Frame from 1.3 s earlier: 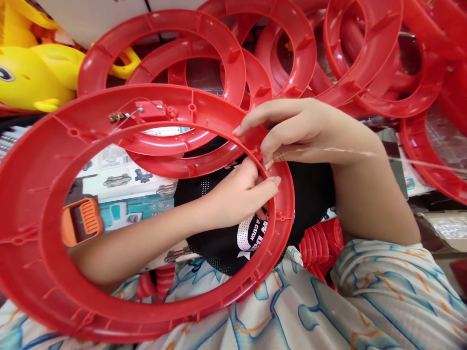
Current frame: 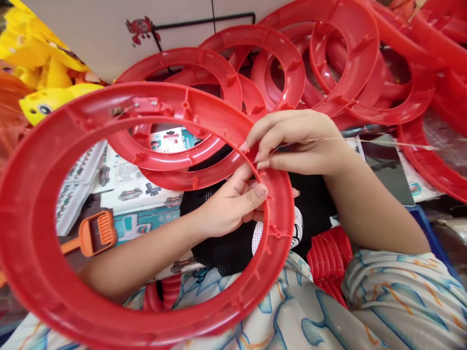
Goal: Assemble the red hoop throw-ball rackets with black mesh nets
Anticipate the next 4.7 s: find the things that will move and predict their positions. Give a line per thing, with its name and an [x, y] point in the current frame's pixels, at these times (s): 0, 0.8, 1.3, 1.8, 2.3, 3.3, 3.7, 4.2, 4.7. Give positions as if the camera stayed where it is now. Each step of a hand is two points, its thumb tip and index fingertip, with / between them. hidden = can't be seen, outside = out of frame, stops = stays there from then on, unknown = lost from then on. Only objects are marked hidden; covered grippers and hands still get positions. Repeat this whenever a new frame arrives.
red plastic hoop with light wire: [146, 214] [114, 187] [126, 185] [128, 195] [140, 191] [134, 203] [142, 204] [145, 205] [151, 210]
left hand: [277, 180]/[276, 165] [261, 208]/[264, 196] [275, 213]/[273, 194] [267, 194]/[265, 182] [279, 201]/[276, 184] [262, 202]/[257, 183] [268, 209]/[264, 191] [265, 190]/[259, 194] [273, 205]/[270, 206]
right hand: [258, 159]/[260, 161] [266, 168]/[264, 173] [260, 170]/[258, 174] [264, 169]/[262, 168] [265, 167]/[263, 174] [256, 175]/[254, 177] [252, 171]/[255, 169] [249, 168]/[251, 165] [250, 166]/[252, 162]

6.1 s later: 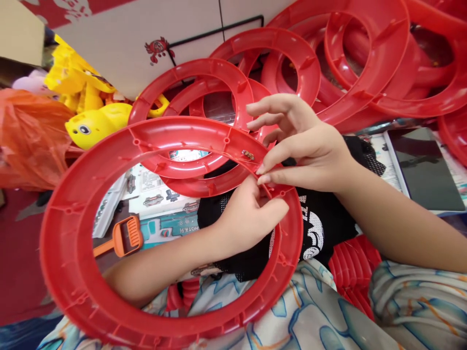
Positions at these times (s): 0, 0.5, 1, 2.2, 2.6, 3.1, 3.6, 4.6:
red plastic hoop with light wire: [172, 231] [176, 233] [176, 233] [168, 222] [168, 225] [163, 220] stops
left hand: [283, 199]/[285, 182] [283, 198]/[277, 198] [284, 199]/[277, 200] [283, 199]/[279, 193] [282, 196]/[271, 198] [290, 193]/[282, 188] [296, 187]/[286, 181] [291, 183]/[287, 179]
right hand: [261, 178]/[262, 176] [254, 166]/[255, 173] [259, 167]/[252, 168] [265, 165]/[251, 175] [261, 163]/[250, 169] [254, 187]/[253, 177] [271, 182]/[255, 177] [266, 181]/[250, 176]

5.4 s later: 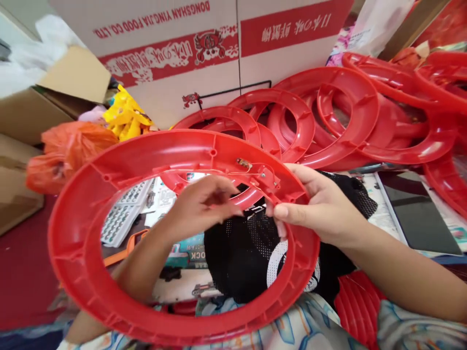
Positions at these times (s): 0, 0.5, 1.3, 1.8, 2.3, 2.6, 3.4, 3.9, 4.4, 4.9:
red plastic hoop with light wire: [186, 238] [238, 235] [271, 237] [268, 235] [266, 235] [266, 235] [261, 236] [251, 233] [254, 236] [258, 238]
right hand: [268, 212]/[260, 177] [265, 223]/[256, 187] [268, 224]/[254, 197] [264, 225]/[249, 194] [262, 225]/[250, 197] [262, 226]/[247, 191] [267, 223]/[248, 199] [265, 213]/[241, 189] [266, 217]/[246, 197] [267, 216]/[248, 200]

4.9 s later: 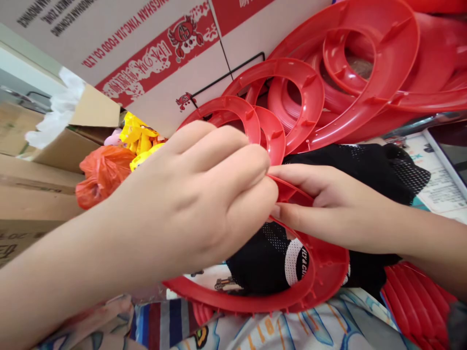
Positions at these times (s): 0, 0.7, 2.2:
red plastic hoop with light wire: [250, 239] [238, 241] [212, 238]
left hand: [259, 172]/[241, 207] [237, 188]/[246, 148] [237, 177]/[245, 137]
right hand: [264, 211]/[240, 196] [257, 199]/[241, 182] [239, 194]/[258, 201]

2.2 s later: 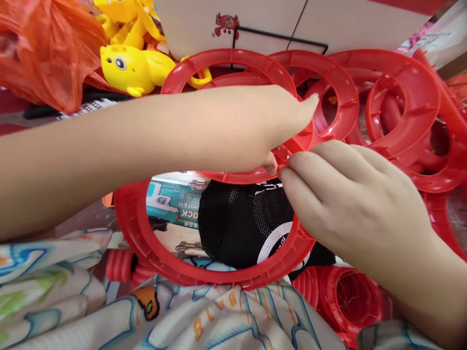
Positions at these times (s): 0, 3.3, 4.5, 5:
red plastic hoop with light wire: [217, 202] [231, 209] [228, 200] [231, 200]
left hand: [272, 154]/[298, 120] [274, 157]/[274, 162] [287, 164]/[282, 170] [284, 168]/[285, 166]
right hand: [295, 174]/[293, 188] [307, 163]/[295, 152] [296, 162]/[294, 169] [299, 155]/[299, 162]

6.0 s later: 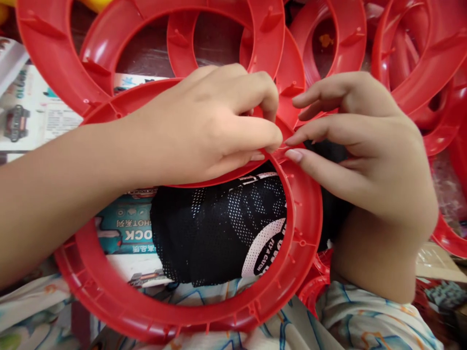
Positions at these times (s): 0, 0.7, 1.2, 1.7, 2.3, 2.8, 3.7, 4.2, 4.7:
red plastic hoop with light wire: [190, 209] [196, 212] [198, 210] [196, 211] [190, 211] [189, 211] [199, 225] [229, 207] hidden
left hand: [266, 145]/[270, 146] [260, 152]/[268, 147] [260, 154]/[268, 144] [268, 154]/[274, 140] [256, 157]/[266, 143] [255, 160]/[267, 143] [270, 121]/[283, 137] [307, 124]/[318, 134] unknown
right hand: [289, 152]/[287, 149] [289, 159]/[274, 167] [285, 155]/[281, 165] [289, 143]/[280, 154] [283, 162]/[276, 163] [286, 157]/[277, 162] [313, 208]/[304, 206] unknown

